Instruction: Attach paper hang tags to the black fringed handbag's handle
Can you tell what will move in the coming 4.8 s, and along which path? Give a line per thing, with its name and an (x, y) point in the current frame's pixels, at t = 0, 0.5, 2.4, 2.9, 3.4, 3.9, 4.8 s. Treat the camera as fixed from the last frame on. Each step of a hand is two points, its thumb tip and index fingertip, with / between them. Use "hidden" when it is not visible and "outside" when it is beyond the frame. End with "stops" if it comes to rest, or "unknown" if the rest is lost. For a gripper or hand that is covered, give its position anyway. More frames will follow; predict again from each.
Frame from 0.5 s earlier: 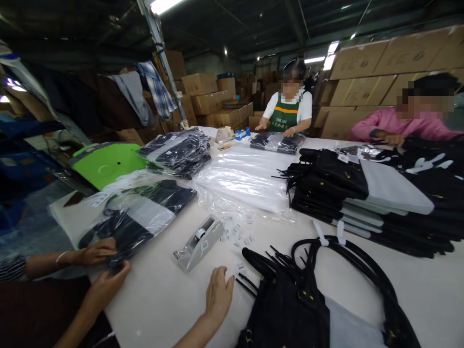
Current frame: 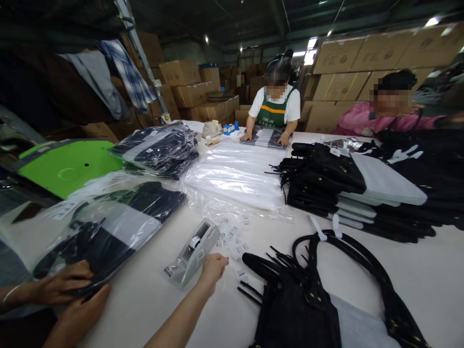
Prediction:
black fringed handbag: (344, 317) (344, 317) hidden (370, 328) outside stops
grey paper hang tag: hidden (245, 252) hidden hidden (308, 341) (324, 344) (323, 340)
left hand: (226, 258)/(227, 265) (234, 254)/(235, 258) unknown

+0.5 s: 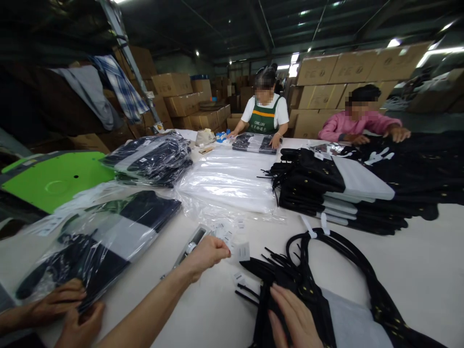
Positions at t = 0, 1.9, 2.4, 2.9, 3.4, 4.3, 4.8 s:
black fringed handbag: (341, 314) hidden (359, 315) outside stops
grey paper hang tag: (241, 252) hidden hidden (304, 334) (319, 336) (318, 332) (318, 330)

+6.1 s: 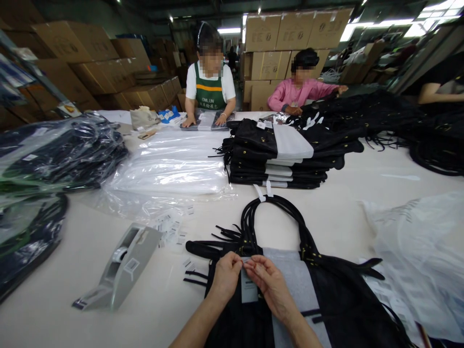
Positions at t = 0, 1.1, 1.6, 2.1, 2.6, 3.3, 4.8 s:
left hand: (238, 262)/(241, 266) (239, 263)/(242, 265) (239, 262)/(241, 265) (240, 266)/(243, 268) (240, 267)/(243, 270) (242, 271)/(244, 278) (249, 264)/(250, 247)
right hand: (254, 266)/(253, 260) (250, 267)/(249, 262) (251, 267)/(249, 263) (250, 264)/(248, 262) (248, 265)/(248, 266) (247, 266)/(249, 272) unknown

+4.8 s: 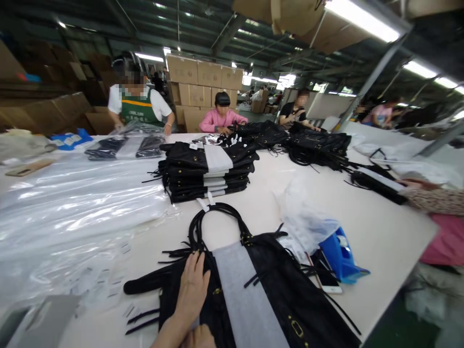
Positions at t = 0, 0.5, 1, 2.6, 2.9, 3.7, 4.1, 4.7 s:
white paper hang tag: hidden hidden hidden hidden hidden (240, 268) (239, 270) (229, 269)
left hand: (203, 271)/(202, 256) (209, 284)/(210, 264) (212, 285)/(210, 263) (248, 263)/(244, 260) (243, 278)/(241, 271) (195, 266)/(195, 262) (195, 259)/(202, 257) (193, 261)/(195, 259)

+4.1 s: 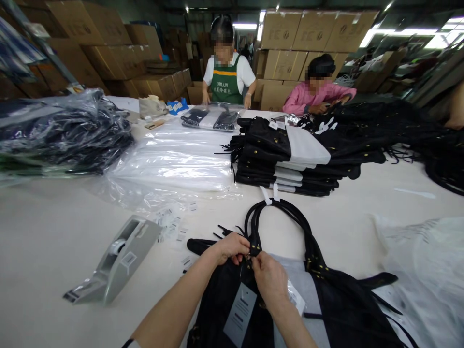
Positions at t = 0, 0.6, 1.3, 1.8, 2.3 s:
white paper hang tag: (295, 298) (284, 291) (270, 282) (252, 283) (254, 284)
left hand: (247, 253)/(253, 254) (243, 252)/(245, 251) (239, 254)/(236, 251) (249, 299)/(251, 292) (259, 333)/(264, 301)
right hand: (257, 256)/(255, 262) (260, 266)/(255, 259) (259, 273)/(260, 266) (250, 277)/(253, 276) (250, 273)/(255, 273)

